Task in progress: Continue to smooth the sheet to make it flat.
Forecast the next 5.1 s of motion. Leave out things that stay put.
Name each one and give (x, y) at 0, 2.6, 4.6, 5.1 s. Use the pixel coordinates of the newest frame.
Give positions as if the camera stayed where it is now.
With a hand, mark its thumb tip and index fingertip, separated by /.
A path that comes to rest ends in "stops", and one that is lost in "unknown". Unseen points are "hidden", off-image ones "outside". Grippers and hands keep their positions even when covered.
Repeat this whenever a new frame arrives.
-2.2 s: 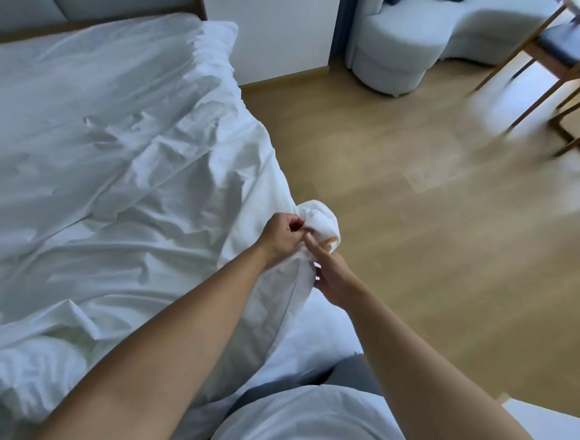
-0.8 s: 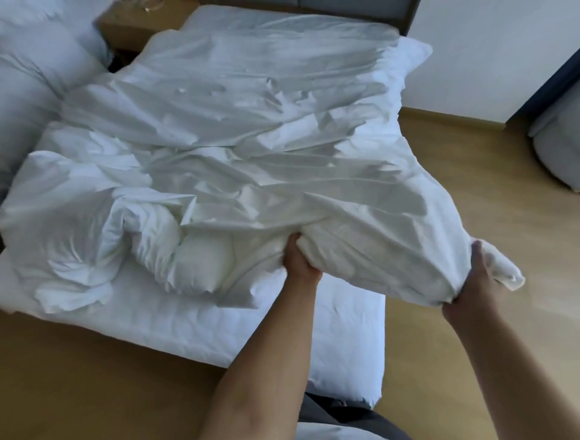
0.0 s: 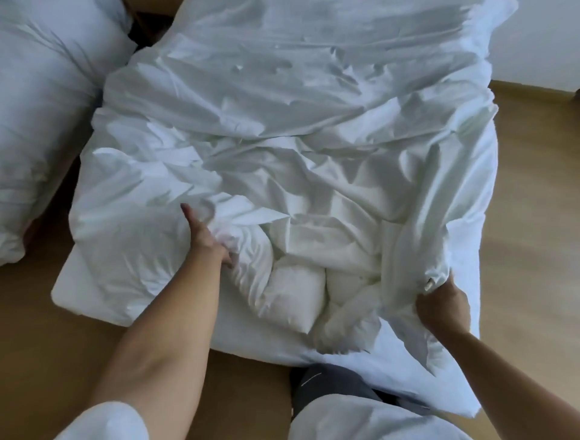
white duvet in its cover sheet: (290, 150) hidden hidden (274, 35)

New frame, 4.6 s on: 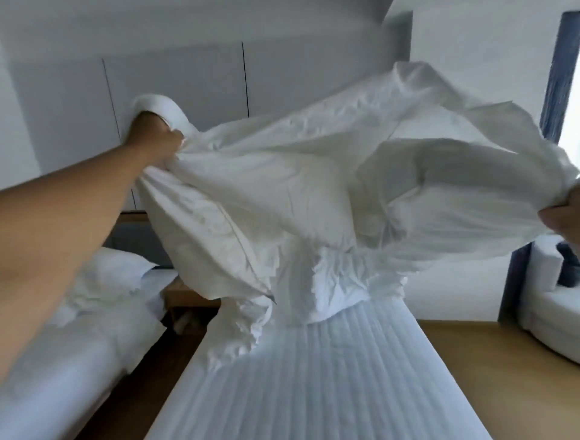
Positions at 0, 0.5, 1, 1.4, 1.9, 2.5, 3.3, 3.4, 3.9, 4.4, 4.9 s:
white duvet in its cover sheet: (317, 200) (328, 349) outside outside outside outside outside outside (388, 396) (372, 350) (368, 323)

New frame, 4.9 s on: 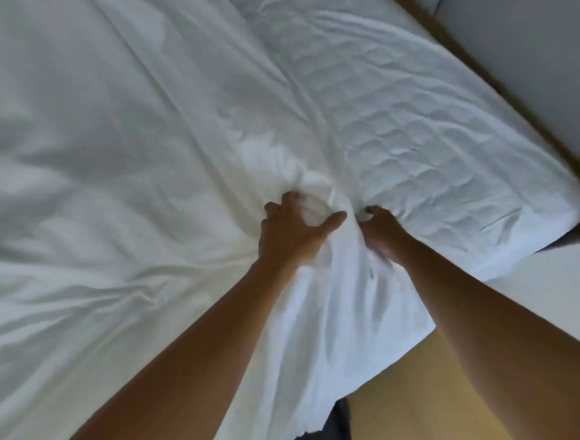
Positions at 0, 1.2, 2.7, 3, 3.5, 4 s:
white duvet in its cover sheet: (163, 209) (234, 148) (183, 125) (187, 104) (158, 91) (155, 44)
left hand: (341, 215)/(299, 197) (401, 167)/(359, 202) (265, 98)/(256, 106) (267, 114)/(254, 115) (255, 69)/(249, 82) (235, 76)/(239, 59)
right hand: (340, 220)/(361, 219) (424, 223)/(416, 222) (363, 108)/(367, 116) (290, 37)/(295, 74) (286, 91)/(286, 91) outside

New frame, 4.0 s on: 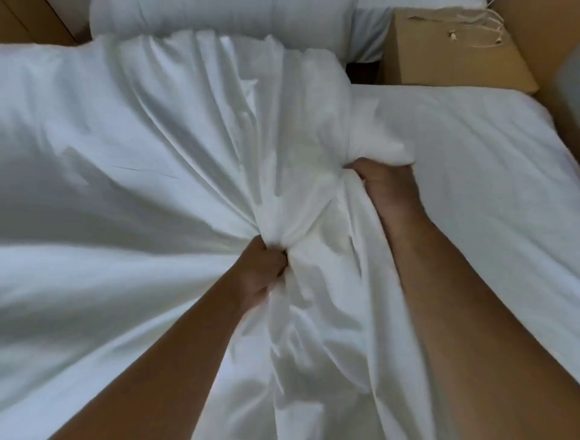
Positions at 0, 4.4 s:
white duvet in its cover sheet: (190, 218) (252, 217)
left hand: (287, 271)/(306, 251) (356, 229)/(336, 222)
right hand: (351, 169)/(351, 165) (409, 286)/(382, 305)

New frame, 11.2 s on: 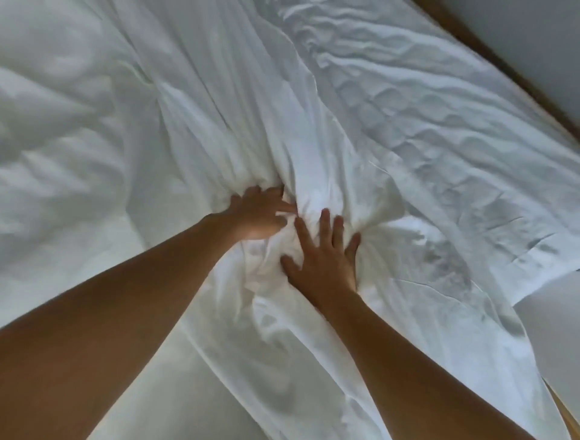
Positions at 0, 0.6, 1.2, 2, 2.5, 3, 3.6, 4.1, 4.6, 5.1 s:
white duvet in its cover sheet: (172, 191) (211, 107) (177, 108) (158, 17) (141, 68) (157, 66) (99, 117) (74, 220) outside outside
left hand: (279, 219)/(292, 207) (319, 122)/(309, 112) (303, 136)/(307, 120) (214, 88)/(198, 82) (275, 83)/(270, 60) (238, 58)/(237, 61) (184, 160)/(162, 149) (103, 292)/(85, 258) outside outside
right hand: (285, 255)/(302, 218) (335, 179)/(341, 181) (312, 139)/(310, 122) (270, 106)/(267, 94) (265, 112)/(277, 100) (261, 108)/(278, 105) (162, 194)/(183, 141) (118, 355)/(142, 281) outside outside

